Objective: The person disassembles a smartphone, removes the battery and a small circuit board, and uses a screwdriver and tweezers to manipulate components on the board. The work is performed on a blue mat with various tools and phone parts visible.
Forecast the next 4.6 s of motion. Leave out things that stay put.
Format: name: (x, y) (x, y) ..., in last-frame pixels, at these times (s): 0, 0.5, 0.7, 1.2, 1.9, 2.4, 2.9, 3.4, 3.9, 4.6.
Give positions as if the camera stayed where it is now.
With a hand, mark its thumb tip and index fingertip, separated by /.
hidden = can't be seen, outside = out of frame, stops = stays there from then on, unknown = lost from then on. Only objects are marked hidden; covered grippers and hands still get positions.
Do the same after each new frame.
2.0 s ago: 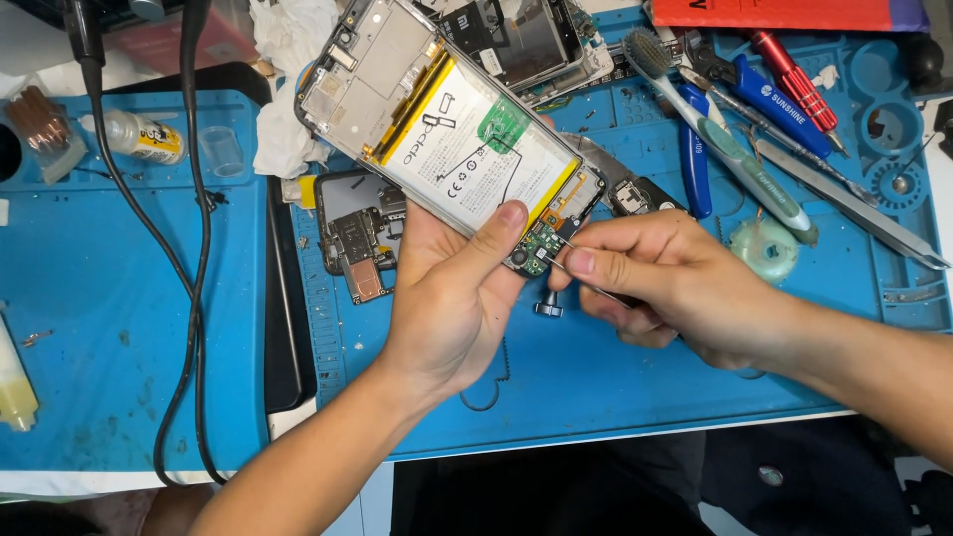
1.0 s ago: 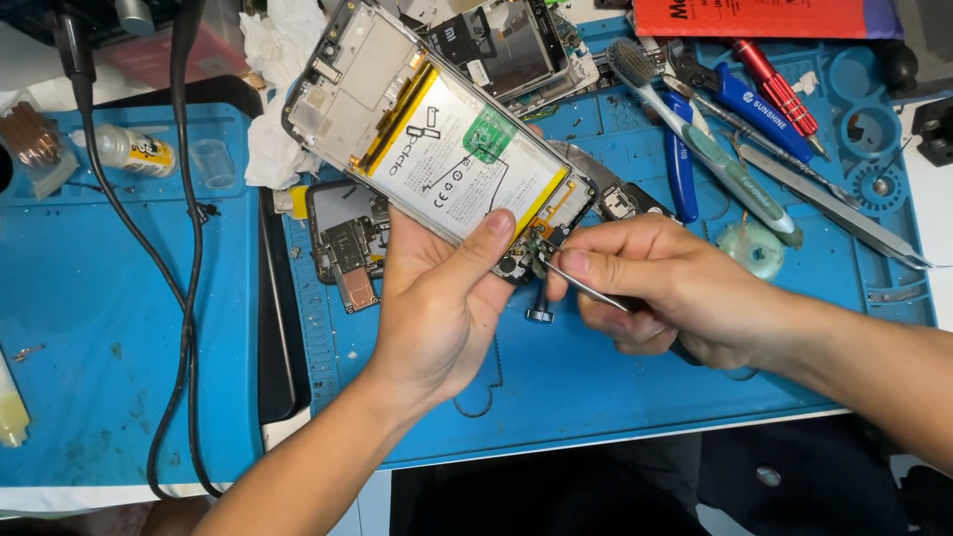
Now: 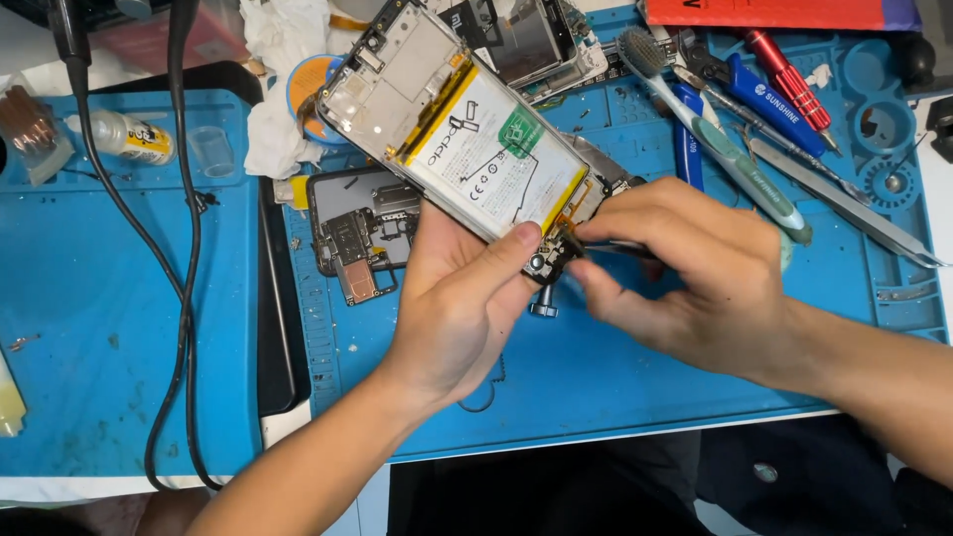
opened phone frame with white and yellow battery: (465, 140) (461, 137) (464, 138) (430, 129) (445, 132) (439, 125) (450, 133) (452, 130) (458, 136) (468, 142)
small green circuit board: (567, 243) (579, 234) (582, 235) (606, 217) (612, 287) (616, 260) (618, 235) (613, 230) (610, 231) (615, 247)
metal tweezers: (622, 247) (654, 224) (656, 217) (683, 183) (629, 300) (607, 308) (688, 238) (682, 225) (681, 224) (690, 236)
left hand: (529, 232)/(496, 142) (528, 234)/(492, 136) (530, 234)/(497, 140) (518, 235)/(474, 147) (517, 235)/(477, 134) (506, 227)/(462, 132) (512, 233)/(475, 130) (519, 235)/(489, 133) (520, 238)/(489, 138) (521, 273)/(493, 149)
right hand: (569, 274)/(584, 227) (599, 243)/(601, 227) (603, 238)/(608, 235) (628, 211)/(637, 221) (634, 281)/(567, 245) (614, 287)/(557, 243) (643, 238)/(636, 193) (635, 239)/(629, 202) (631, 244)/(626, 202) (642, 254)/(632, 217)

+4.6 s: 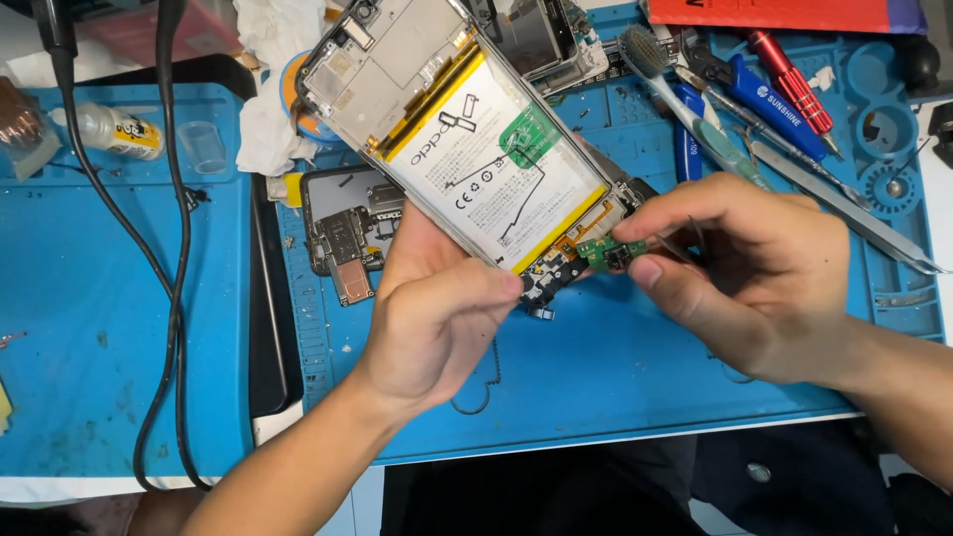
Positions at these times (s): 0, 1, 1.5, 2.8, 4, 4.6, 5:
opened phone frame with white and yellow battery: (463, 146) (550, 230) (542, 224) (533, 218) (539, 223) stops
small green circuit board: (610, 255) (611, 256) (601, 264) (607, 269) (595, 273) stops
metal tweezers: (686, 244) (690, 241) (684, 261) (707, 326) (695, 337) (692, 332) (677, 325)
left hand: (516, 280)/(489, 153) (549, 280)/(543, 167) (578, 274)/(578, 262) (570, 282)/(578, 272) (567, 278)/(576, 281) (581, 293)/(587, 265) (590, 295)/(589, 266)
right hand: (638, 262)/(629, 225) (642, 267)/(641, 228) (628, 283)/(631, 249) (646, 276)/(641, 255) (623, 293)/(621, 270) (612, 293)/(636, 279) (612, 298)/(615, 270)

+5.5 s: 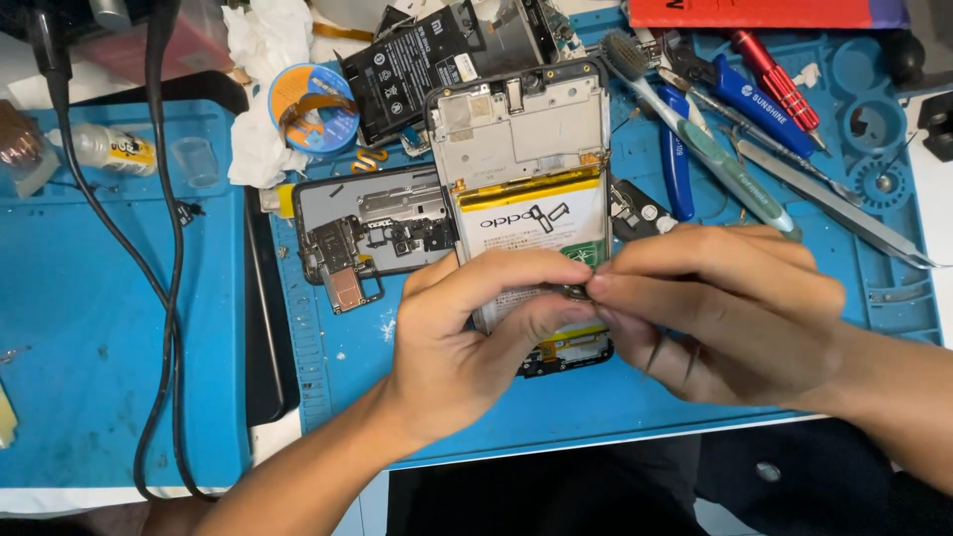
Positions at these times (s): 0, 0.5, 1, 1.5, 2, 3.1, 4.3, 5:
opened phone frame with white and yellow battery: (527, 219) (516, 209) (512, 205) (511, 206) (512, 207) (510, 205) (390, 186) (408, 364)
small green circuit board: (575, 290) (586, 286) (586, 281) (584, 281) (582, 286) (584, 282) (573, 226) hidden
metal tweezers: (675, 351) (655, 299) (638, 293) (617, 292) (608, 292) hidden (620, 231) (582, 270)
left hand: (583, 308)/(576, 275) (572, 299)/(567, 277) (570, 296)/(566, 277) (570, 298)/(566, 278) (571, 304)/(567, 281) (569, 301)/(566, 278) (421, 216)/(339, 129) (454, 414)/(349, 374)
right hand: (608, 309)/(593, 288) (648, 298)/(600, 265) (626, 292)/(605, 265) (622, 290)/(599, 273) (627, 296)/(596, 281) (632, 286)/(601, 275) (591, 242)/(597, 235) (616, 250)/(555, 245)

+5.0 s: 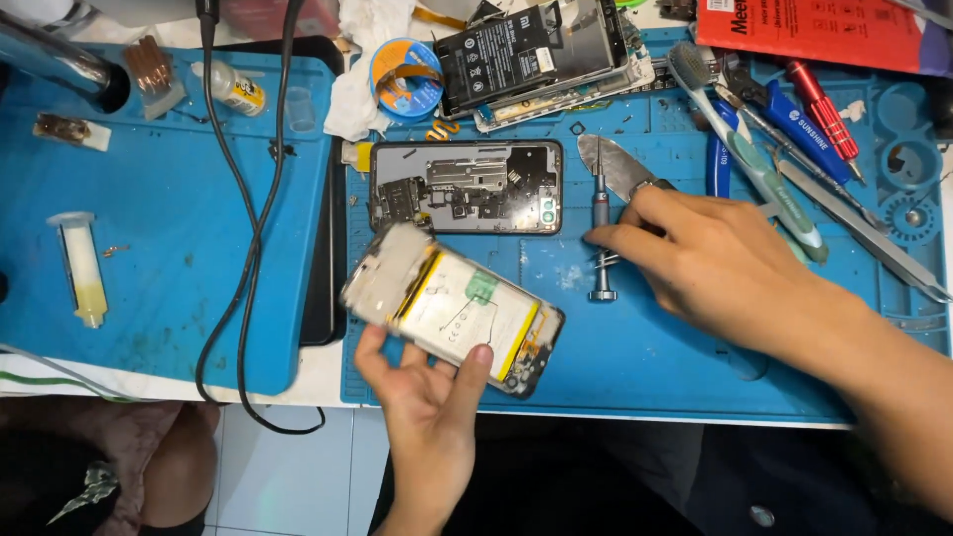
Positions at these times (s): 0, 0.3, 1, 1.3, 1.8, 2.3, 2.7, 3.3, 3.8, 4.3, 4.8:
opened phone frame with white and yellow battery: (451, 311) (466, 327) (514, 322) (536, 300) stops
small green circuit board: hidden hidden hidden (623, 241) (655, 201) (609, 203) (600, 186) (609, 193) stops
metal tweezers: (618, 255) (620, 260) (627, 269) (671, 238) (746, 206) (701, 171) (654, 206) (644, 211) (633, 209) (634, 211) (655, 215)
grey precision screwdriver: (600, 217) (603, 218) (614, 213) (612, 198) stops
left hand: (487, 357)/(398, 311) (502, 374)/(410, 332) (485, 435)/(458, 359) (471, 448)/(483, 361) (656, 236)/(643, 191) (603, 214)/(597, 197) (597, 200)/(599, 168) (608, 220)/(608, 176) (606, 221)/(606, 186) stops
right hand: (652, 241)/(597, 229) (643, 249)/(598, 228) (639, 267)/(608, 231) (627, 269)/(626, 222) (657, 236)/(675, 194) (714, 178)/(666, 125) (645, 225)/(647, 169) (643, 221)/(638, 179) (643, 226)/(634, 187) stops

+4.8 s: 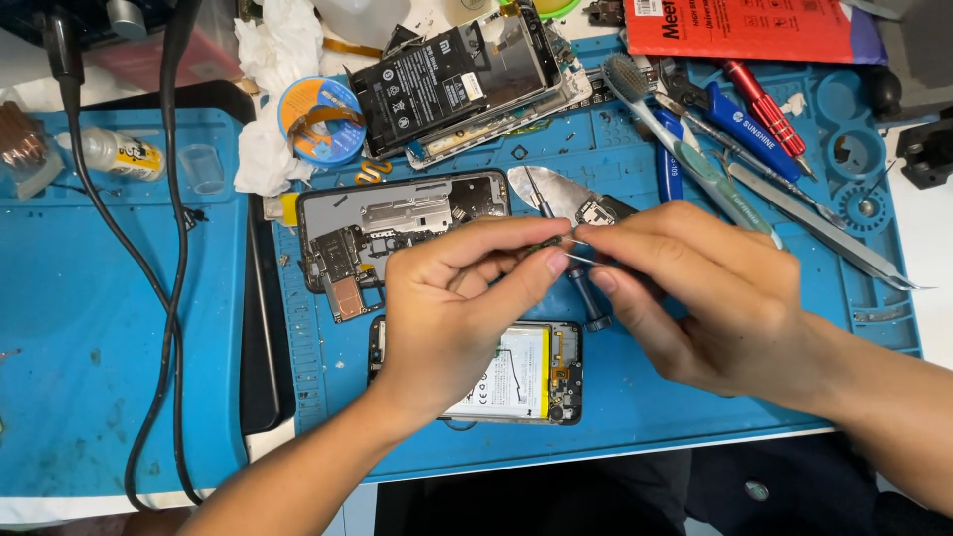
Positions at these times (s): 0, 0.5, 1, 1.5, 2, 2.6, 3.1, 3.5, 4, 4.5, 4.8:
small green circuit board: (554, 243) (560, 265) (566, 276) (578, 275) (584, 278) (586, 277) (590, 281) stops
metal tweezers: (610, 264) (665, 261) (658, 272) (660, 271) (661, 268) (664, 276) (662, 277) stops
left hand: (560, 265)/(561, 229) (580, 289)/(577, 237) (582, 301)/(576, 267) (581, 302)/(574, 269) (585, 296)/(579, 276) (586, 299)/(579, 273) (589, 295)/(586, 277) (589, 296)/(586, 278) (588, 295)/(581, 277) (591, 298)/(585, 280) (592, 301)/(586, 287)
right hand: (606, 276)/(586, 232) (614, 279)/(596, 261) (612, 288)/(593, 274) (612, 286)/(593, 276) (611, 283)/(597, 277) (613, 286)/(596, 276) (614, 285)/(601, 275) (614, 290)/(599, 279) (613, 286)/(595, 277) (609, 286)/(598, 276) (612, 293)/(600, 283)

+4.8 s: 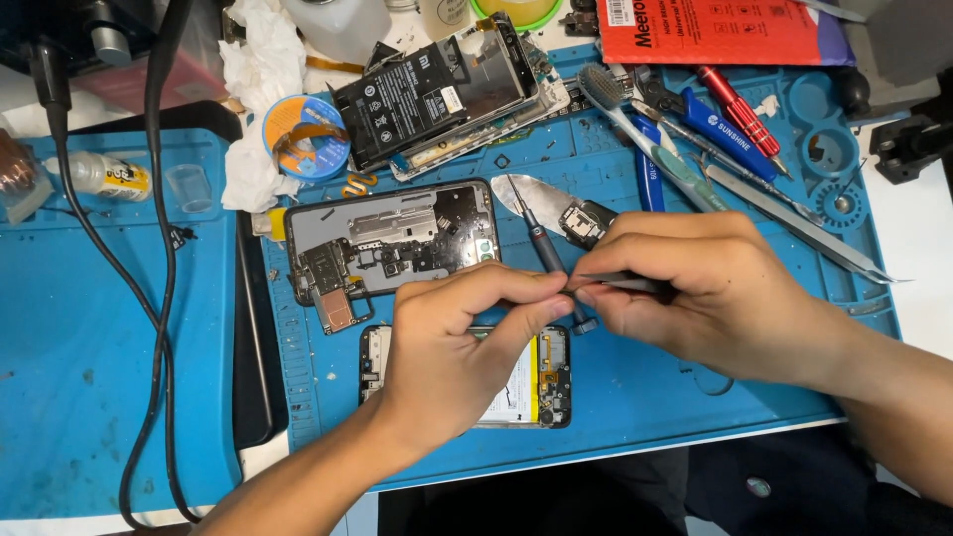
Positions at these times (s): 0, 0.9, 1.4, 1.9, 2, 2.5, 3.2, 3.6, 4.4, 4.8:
small green circuit board: (566, 289) (539, 265) (506, 256) (507, 263) (507, 263) (508, 264) (508, 267) (509, 277) (510, 270) (512, 270)
metal tweezers: (628, 280) (621, 219) (571, 259) stops
left hand: (568, 305)/(562, 292) (546, 282)/(537, 263) (527, 272)/(522, 235) (534, 276)/(522, 245) (534, 276)/(522, 245) (533, 277)/(522, 246) (536, 279)/(526, 251) (546, 285)/(536, 259) (538, 281)/(526, 247) (540, 281)/(529, 251)
right hand: (587, 296)/(575, 287) (613, 249)/(577, 169) (586, 266)/(562, 232) (586, 269)/(563, 237) (586, 270)/(563, 237) (582, 271)/(561, 236) (590, 276)/(565, 246) (614, 267)/(577, 252) (600, 272)/(571, 241) (597, 272)/(568, 241)

